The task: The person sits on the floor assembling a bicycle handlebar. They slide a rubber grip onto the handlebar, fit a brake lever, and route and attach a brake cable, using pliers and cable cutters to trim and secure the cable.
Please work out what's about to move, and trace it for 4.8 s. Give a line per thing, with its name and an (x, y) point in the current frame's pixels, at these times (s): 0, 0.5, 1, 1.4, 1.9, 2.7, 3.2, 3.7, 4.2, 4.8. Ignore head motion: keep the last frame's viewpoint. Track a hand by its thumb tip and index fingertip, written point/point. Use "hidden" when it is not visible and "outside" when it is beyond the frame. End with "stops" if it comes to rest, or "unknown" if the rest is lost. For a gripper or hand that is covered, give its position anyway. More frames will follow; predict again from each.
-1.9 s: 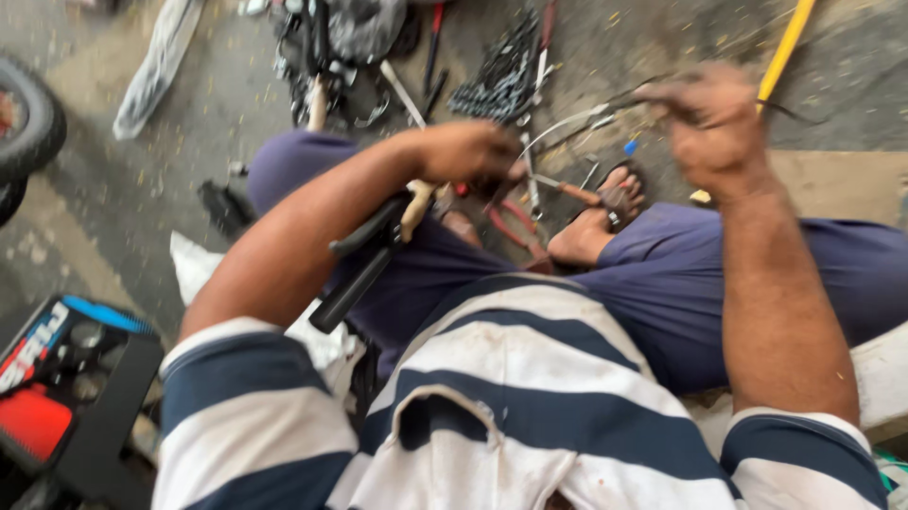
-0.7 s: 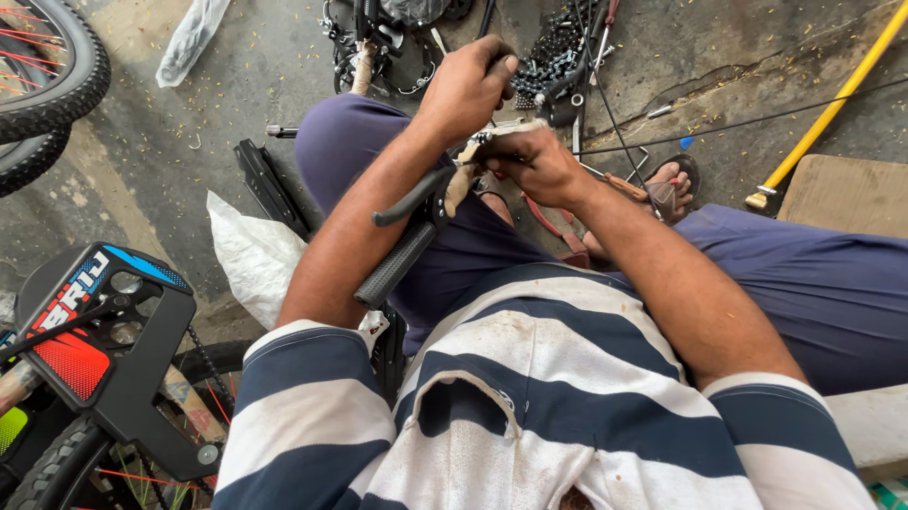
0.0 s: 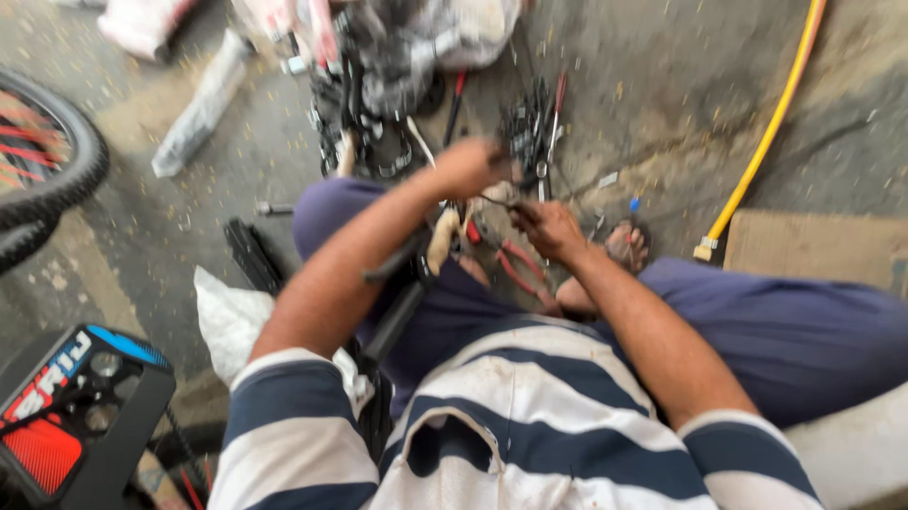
black brake cable with metal noodle: (504, 203) (490, 101) (523, 136) (527, 97) (600, 98) (477, 195) (499, 145) (488, 226) (486, 216) (480, 219)
left hand: (517, 171)/(508, 159) (452, 114)/(456, 131) (493, 138)/(504, 162) (487, 118)/(486, 146) (504, 133)/(505, 148) (463, 117)/(491, 156) (496, 162)/(501, 172) (506, 164)/(498, 166) (491, 199)/(492, 163) (490, 206)/(484, 176)
right hand: (505, 209)/(503, 206) (801, 126)/(794, 111) (534, 146)/(543, 135) (590, 86)/(616, 55) (775, 59)/(776, 52) (485, 152)/(486, 130) (487, 167)/(495, 103) (508, 177)/(501, 167) (509, 174)/(511, 160) (512, 194)/(514, 172)

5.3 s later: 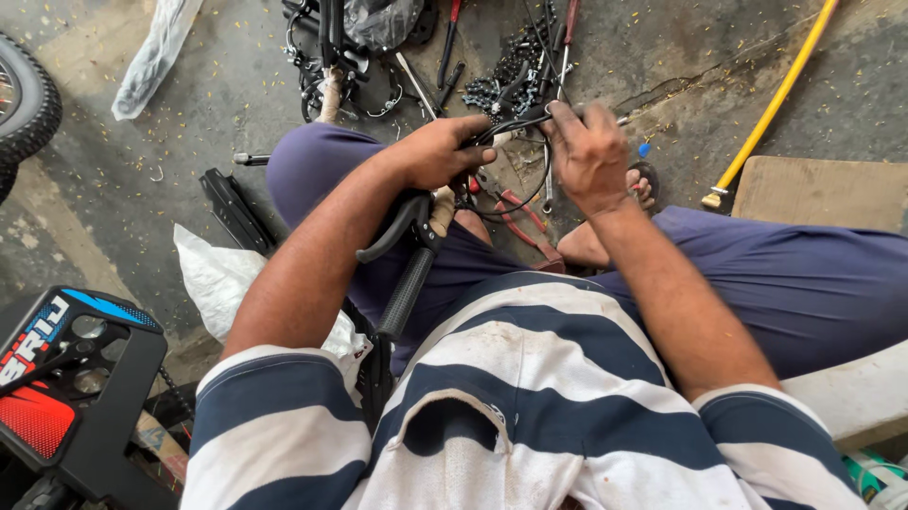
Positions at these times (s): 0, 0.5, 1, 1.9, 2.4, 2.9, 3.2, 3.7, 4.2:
black brake cable with metal noodle: (511, 167) (498, 185) (498, 193) (494, 189) (471, 187) stops
black cable housing: (579, 115) (579, 115) (579, 115) (579, 115) (571, 91) (519, 34) outside outside outside
thin silver inner brake wire: hidden hidden hidden hidden hidden (580, 201) (581, 86) (624, 110) (727, 154)
small silver cable ferrule: hidden hidden hidden hidden hidden (592, 222) (654, 83) hidden hidden
left hand: (493, 156)/(492, 138) (484, 160)/(485, 147) (487, 157)/(483, 143) (477, 166)/(470, 144) (471, 107)/(447, 95) (536, 140)/(561, 77) (536, 103)/(540, 89) (607, 115)/(605, 110) (344, 84)/(333, 66)
right hand: (543, 131)/(553, 104) (536, 165)/(525, 174) (539, 168)/(524, 173) (536, 175)/(531, 170) (578, 166)/(582, 146) (563, 130)/(554, 120) (651, 102)/(656, 66) (664, 127)/(663, 120) outside

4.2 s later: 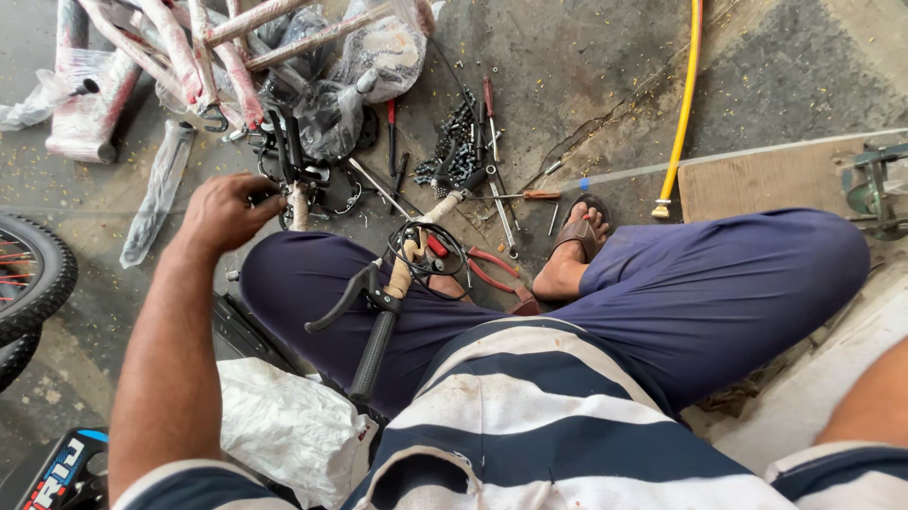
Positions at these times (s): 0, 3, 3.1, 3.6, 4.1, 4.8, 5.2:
handlebar with black grips and brake levers: (417, 238) (425, 238) (424, 238) (438, 170) (416, 127) (386, 160) (440, 152)
black brake cable with metal noodle: (428, 255) (428, 255) (440, 250) (461, 228) (449, 179) (423, 194) (431, 196)
thin silver inner brake wire: (610, 176) (505, 132) (500, 133) (500, 27) (553, 76) (620, 138) (620, 114)
small silver cable ferrule: hidden hidden (250, 174) (167, 190) hidden hidden hidden
right hand: (813, 46)/(786, 58) (494, 153)/(482, 175) (470, 161)/(463, 189) (456, 92)/(455, 101) (415, 92)/(408, 74) (704, 139)/(705, 131) (549, 109)/(538, 111)

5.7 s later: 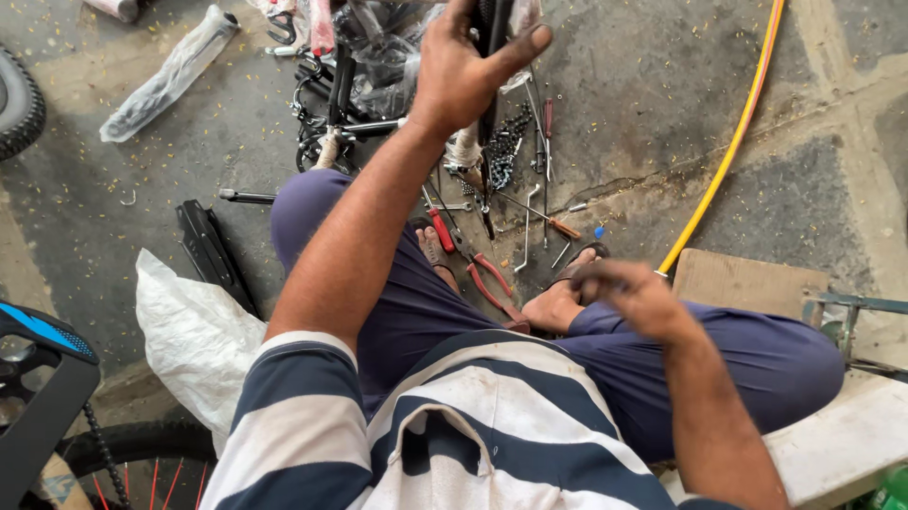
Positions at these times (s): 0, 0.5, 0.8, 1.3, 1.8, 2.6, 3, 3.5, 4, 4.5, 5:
handlebar with black grips and brake levers: (468, 149) (505, 151) (510, 152) (511, 152) (513, 152) (510, 134) (517, 132) (521, 135) (527, 124) (533, 133) (536, 137)
thin silver inner brake wire: (699, 160) (743, 111) (719, 112) (712, 114) (690, 119) hidden hidden hidden hidden hidden hidden
small metal cable adjuster: hidden hidden hidden hidden hidden hidden hidden hidden (642, 119) (600, 138) hidden
left hand: (550, 46)/(514, 9) (615, 90)/(571, 29) (620, 91)/(576, 31) (625, 93)/(579, 35) (629, 92)/(577, 36) (622, 38)/outside (636, 30)/(571, 13) (646, 40)/(577, 23) (653, 34)/(592, 7) (668, 40)/(610, 1) (671, 43)/(611, 20)
right hand: (590, 283)/(577, 270) (597, 198)/(612, 190) (570, 185)/(589, 184) (569, 181)/(586, 184) (544, 191)/(572, 168) (506, 221)/(523, 196) (509, 187)/(510, 185) (533, 189)/(553, 160) (626, 134)/(622, 125) (614, 144)/(621, 136) (614, 136)/(625, 129)

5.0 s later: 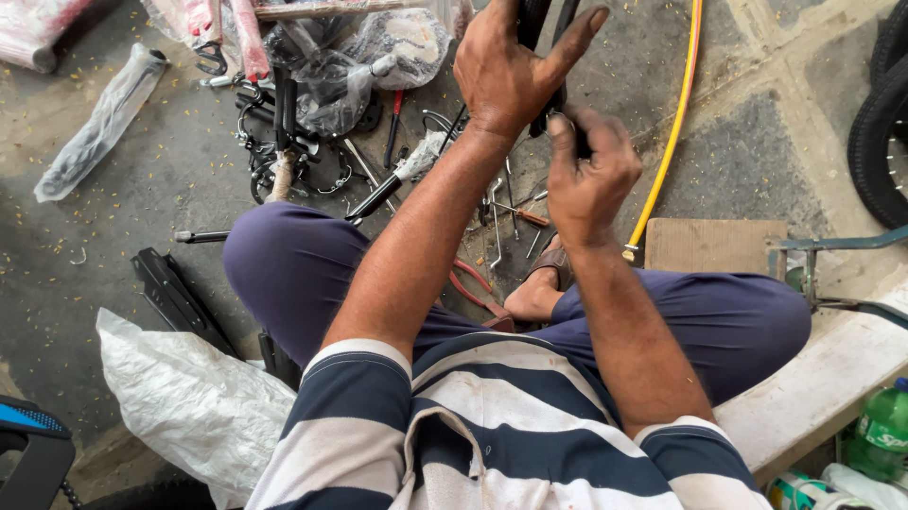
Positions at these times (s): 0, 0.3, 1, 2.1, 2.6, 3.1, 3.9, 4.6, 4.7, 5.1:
handlebar with black grips and brake levers: (485, 130) (490, 136) (488, 147) (504, 161) (497, 165) (461, 166) (450, 122) (473, 142) stops
black brake cable with metal noodle: hidden hidden (444, 136) hidden (435, 159) hidden hidden hidden hidden hidden
thin silver inner brake wire: hidden hidden (581, 132) hidden (584, 125) (528, 104) (497, 29) (536, 49) stops
orange-handled screwdriver: (519, 213) (519, 213) (519, 213) (519, 213) (519, 213) (524, 203) (537, 186) (569, 165) stops
left hand: (597, 21)/(538, 7) (607, 26)/(543, 9) (599, 33)/(533, 8) (586, 53)/(549, 39) (576, 48)/(533, 32) (457, 49)/(440, 65) outside/(428, 1) (486, 16)/(481, 9) stops
right hand: (560, 119)/(570, 111) (567, 113)/(581, 119) (554, 116)/(570, 106) (566, 120)/(578, 103) (557, 116)/(567, 103) (526, 173)/(540, 154) (540, 182)/(550, 177) (573, 194)/(576, 170) stops

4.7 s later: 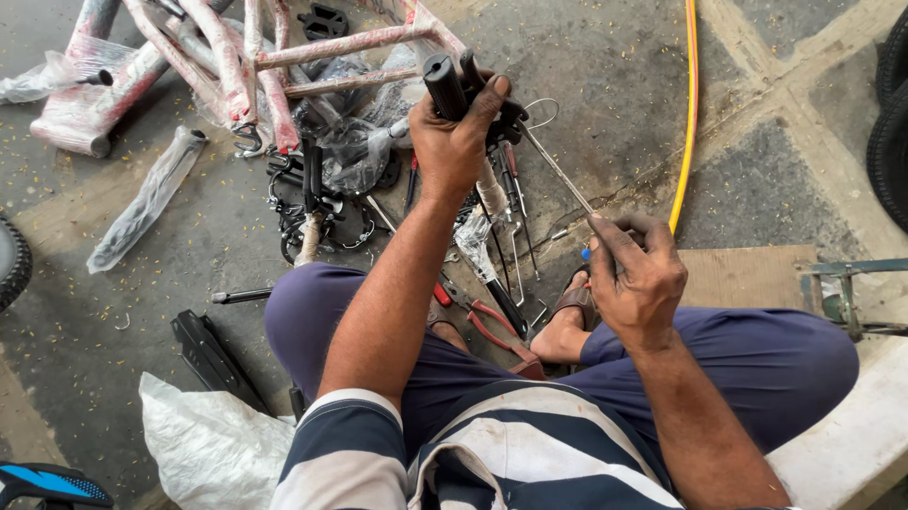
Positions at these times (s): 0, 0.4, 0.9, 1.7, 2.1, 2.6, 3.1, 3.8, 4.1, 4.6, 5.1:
handlebar with black grips and brake levers: (492, 198) (493, 198) (489, 200) (471, 201) (466, 207) (466, 207) (391, 218) (426, 318) stops
thin silver inner brake wire: (548, 112) (549, 111) (549, 112) (548, 132) (557, 164) (566, 198) (573, 227) (663, 348) (695, 332) (652, 326) (589, 285)
orange-handled screwdriver: (589, 213) (592, 211) (586, 223) hidden hidden hidden (518, 269) stops
left hand: (499, 88)/(493, 81) (500, 87)/(495, 84) (501, 90)/(500, 94) (467, 90)/(464, 87) (435, 85)/(427, 73) (502, 70)/(477, 65) (360, 176)/(349, 170) (264, 322)/(239, 278) (483, 227)/(493, 205) (519, 236)/(526, 215) (506, 228)/(504, 213)
right hand: (595, 240)/(596, 217) (598, 240)/(599, 217) (590, 250)/(594, 216) (491, 165)/(493, 176) (495, 219)/(496, 223) (484, 202)/(487, 190) (695, 235)/(684, 218) (671, 211)/(687, 213) (619, 264)/(644, 264) (590, 230)/(609, 222) (570, 241)/(556, 235)

